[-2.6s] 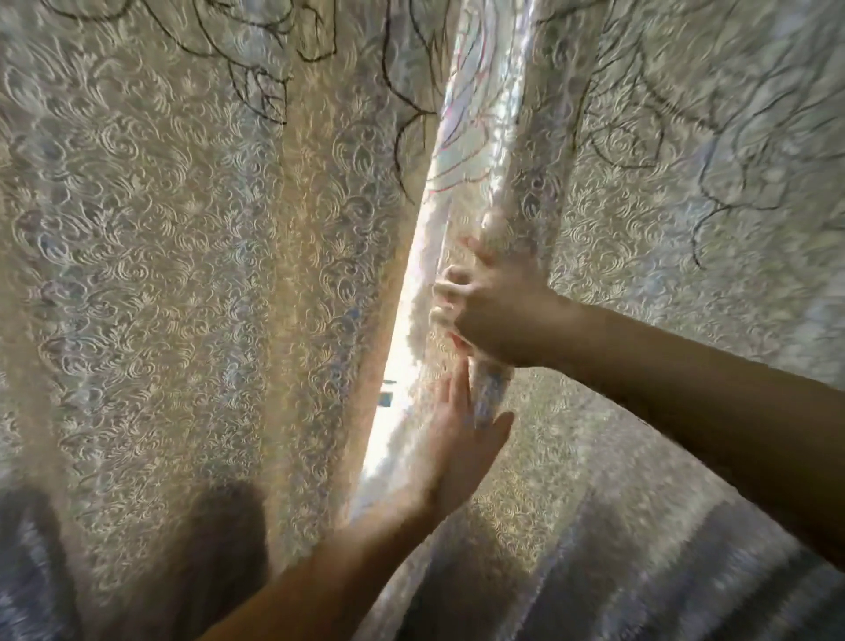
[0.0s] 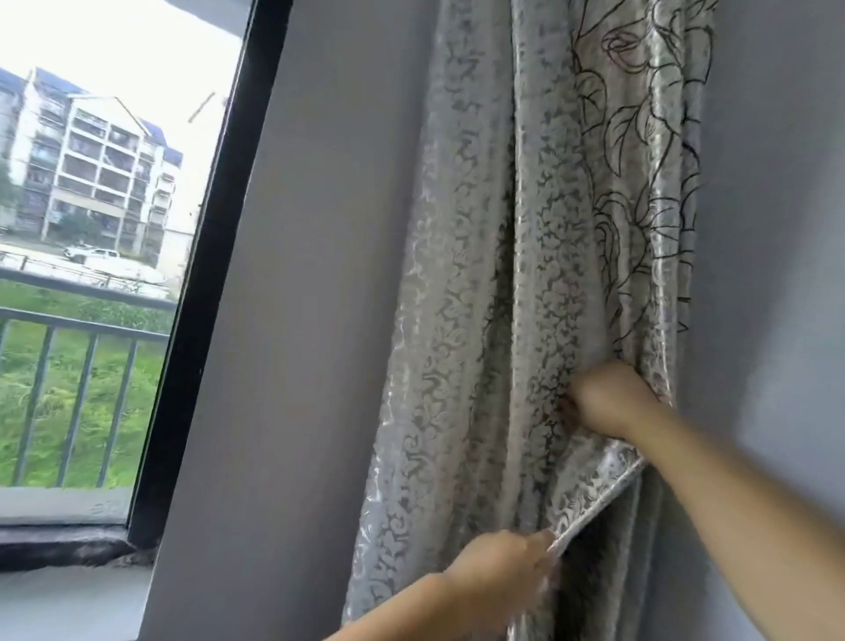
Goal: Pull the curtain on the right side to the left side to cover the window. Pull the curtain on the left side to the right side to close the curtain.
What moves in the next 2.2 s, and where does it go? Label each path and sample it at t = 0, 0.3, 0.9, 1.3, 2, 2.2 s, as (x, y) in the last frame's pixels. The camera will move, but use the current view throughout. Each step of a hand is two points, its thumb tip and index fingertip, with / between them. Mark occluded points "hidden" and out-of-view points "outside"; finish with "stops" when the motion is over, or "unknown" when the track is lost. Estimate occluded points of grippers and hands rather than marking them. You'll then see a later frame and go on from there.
silver floral curtain: (541, 317) (485, 334) (218, 630) (218, 630) hidden hidden
left hand: (528, 519)/(519, 507) (432, 571)/(421, 563) outside unknown
right hand: (566, 397)/(584, 400) (419, 397)/(435, 403) outside unknown

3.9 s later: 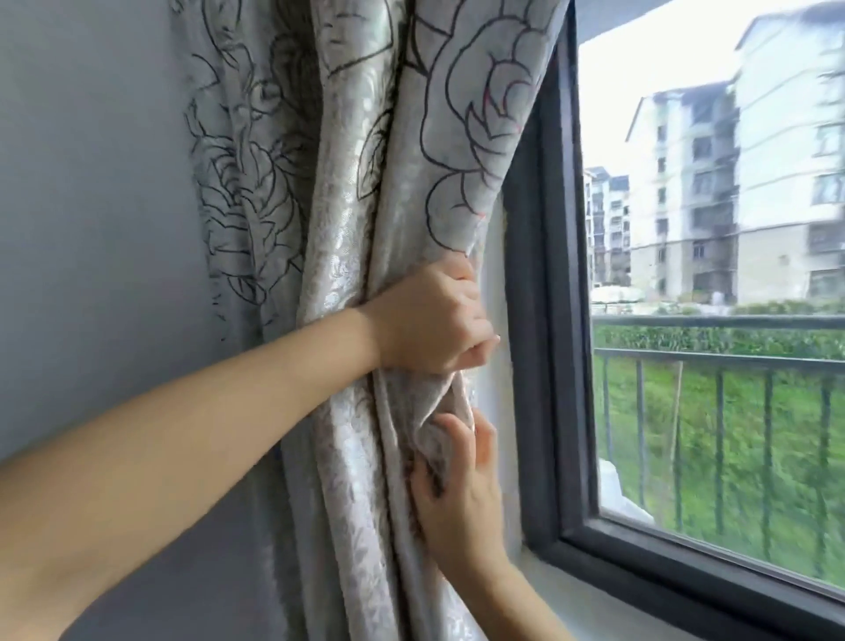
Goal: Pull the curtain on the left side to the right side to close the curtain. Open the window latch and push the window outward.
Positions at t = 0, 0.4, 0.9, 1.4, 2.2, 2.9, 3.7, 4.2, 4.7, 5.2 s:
silver floral curtain: (363, 291) (272, 292) (250, 298) (236, 339) (302, 560) (302, 560) hidden hidden hidden hidden
left hand: (493, 323)/(455, 333) (334, 321)/(311, 329) (291, 311)/(269, 324) (278, 345)/(266, 356) outside unknown
right hand: (424, 465)/(427, 421) (306, 413)/(299, 387) (259, 381)/(262, 370) (255, 405)/(259, 392) outside unknown

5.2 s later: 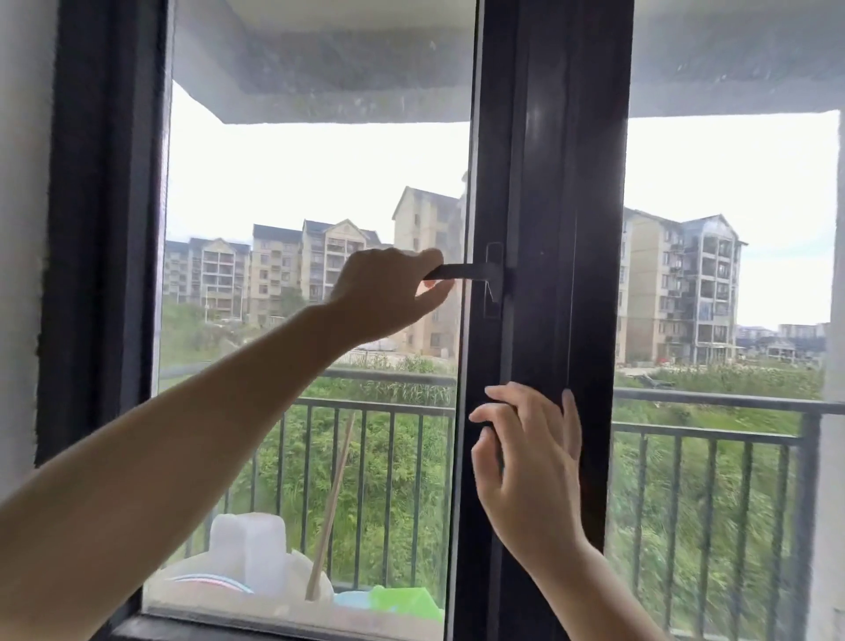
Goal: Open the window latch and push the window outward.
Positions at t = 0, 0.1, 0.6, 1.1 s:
black-framed window sash: (317, 297) (311, 301) (291, 350) (299, 343)
black window handle: (456, 271) (453, 272) (509, 268) (509, 268)
left hand: (451, 272)/(432, 271) (410, 275)/(404, 274) (373, 377)/(388, 339) (383, 368)/(392, 339)
right hand: (490, 430)/(477, 421) (428, 444)/(420, 426) (395, 447)/(407, 408) (398, 409)/(409, 384)

